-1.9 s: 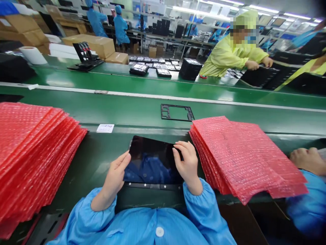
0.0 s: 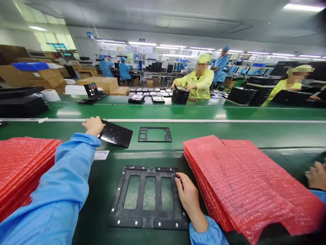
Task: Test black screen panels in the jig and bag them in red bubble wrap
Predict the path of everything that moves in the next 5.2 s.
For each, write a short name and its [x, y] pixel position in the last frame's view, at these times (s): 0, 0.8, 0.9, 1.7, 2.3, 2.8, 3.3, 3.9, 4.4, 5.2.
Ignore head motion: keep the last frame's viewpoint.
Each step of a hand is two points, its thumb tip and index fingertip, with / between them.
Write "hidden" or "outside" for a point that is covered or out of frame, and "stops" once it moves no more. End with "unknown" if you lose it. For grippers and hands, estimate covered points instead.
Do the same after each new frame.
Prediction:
black screen panel: [116, 133] [98, 140] stops
black screen panel: hidden hidden hidden hidden hidden hidden [181, 180] [176, 175] [157, 217] [149, 190]
black plastic frame: [155, 134] [149, 138] [147, 140] [148, 193] [145, 197] [145, 197] [145, 197] [145, 197] [145, 197] hidden
red bubble wrap bag: [229, 177] [229, 177] [229, 177] [229, 177] [215, 170] [191, 177] [148, 189] outside outside outside
left hand: [109, 117]/[108, 121] [138, 128]/[139, 131] [134, 134]/[136, 137] [124, 180]/[124, 174] [187, 176]/[189, 172] [187, 172]/[189, 169] [128, 174]/[136, 171] outside [106, 187]/[108, 158] [128, 179]/[132, 172]
right hand: [178, 179]/[176, 174] [179, 179]/[176, 175] [180, 180]/[176, 175] [225, 228]/[213, 205] [227, 181]/[237, 166] [210, 186]/[212, 170] [181, 204]/[177, 183] [188, 186]/[191, 171] [168, 205]/[160, 185] [168, 191]/[175, 177]

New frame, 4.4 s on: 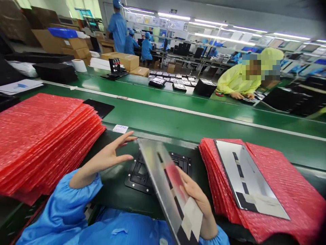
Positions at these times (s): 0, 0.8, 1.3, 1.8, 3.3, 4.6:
black screen panel: [171, 191] [162, 168] [162, 171] [163, 170] [159, 170] [158, 168]
left hand: [131, 155]/[132, 131] [146, 154]/[148, 149] [145, 160]/[143, 155] [145, 160]/[142, 155] [141, 164]/[142, 153] [140, 154]/[142, 150]
right hand: [184, 184]/[175, 167] [180, 174]/[188, 164] [179, 175]/[187, 166] [179, 176]/[187, 166] [178, 184]/[182, 165] [184, 160]/[182, 153]

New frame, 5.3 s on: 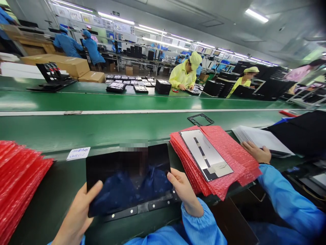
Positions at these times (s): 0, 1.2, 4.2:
black screen panel: [129, 178] [122, 129] [53, 137]
black screen panel: [205, 154] [205, 154] [144, 201]
left hand: [106, 182]/[106, 174] [112, 126]/[108, 125] [116, 187]/[127, 186]
right hand: [167, 173]/[162, 177] [199, 196]/[192, 187] [180, 166]/[168, 174]

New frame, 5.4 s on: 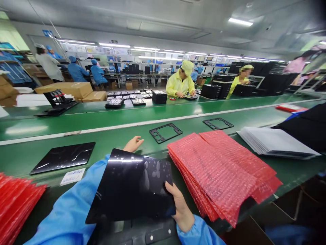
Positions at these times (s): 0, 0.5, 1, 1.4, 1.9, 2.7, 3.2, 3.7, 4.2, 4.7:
black screen panel: [133, 189] [146, 181] [147, 181] [150, 176] [156, 158] [158, 165] [146, 184] [139, 204] stops
black plastic frame: [166, 133] [161, 132] [139, 147] [53, 207] [115, 219] [108, 214] [73, 241] hidden hidden hidden
left hand: [144, 139]/[142, 138] [159, 133]/[149, 130] unknown
right hand: [165, 182]/[160, 177] [173, 179]/[171, 172] [170, 180]/[164, 174] [169, 182]/[166, 173] [170, 200]/[181, 175] [174, 203]/[183, 177] [170, 194]/[171, 180] [158, 199]/[164, 180] stops

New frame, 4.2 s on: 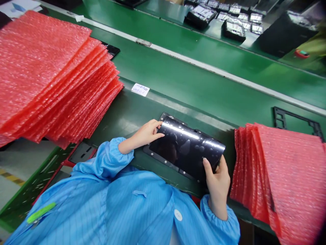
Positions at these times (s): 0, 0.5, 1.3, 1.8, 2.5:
black screen panel: [186, 148] [185, 147] [183, 147] [184, 147] [180, 144]
right hand: [205, 159]/[218, 150] [204, 159]/[217, 150] [202, 157]/[215, 149] [200, 162]/[213, 146] [183, 140]/[191, 129]

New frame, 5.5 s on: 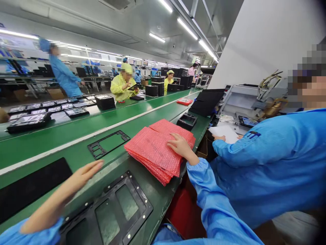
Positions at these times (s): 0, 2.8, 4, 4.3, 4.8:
black screen panel: hidden [104, 227] [102, 206] hidden hidden
black plastic frame: [108, 144] [108, 144] [55, 177] [44, 193] [21, 238]
left hand: [101, 163]/[102, 162] [38, 238]/outside [34, 180]/[33, 182] outside/[16, 202] outside
right hand: [168, 146]/[167, 143] [121, 226]/[114, 222] [126, 187]/[123, 180] unknown

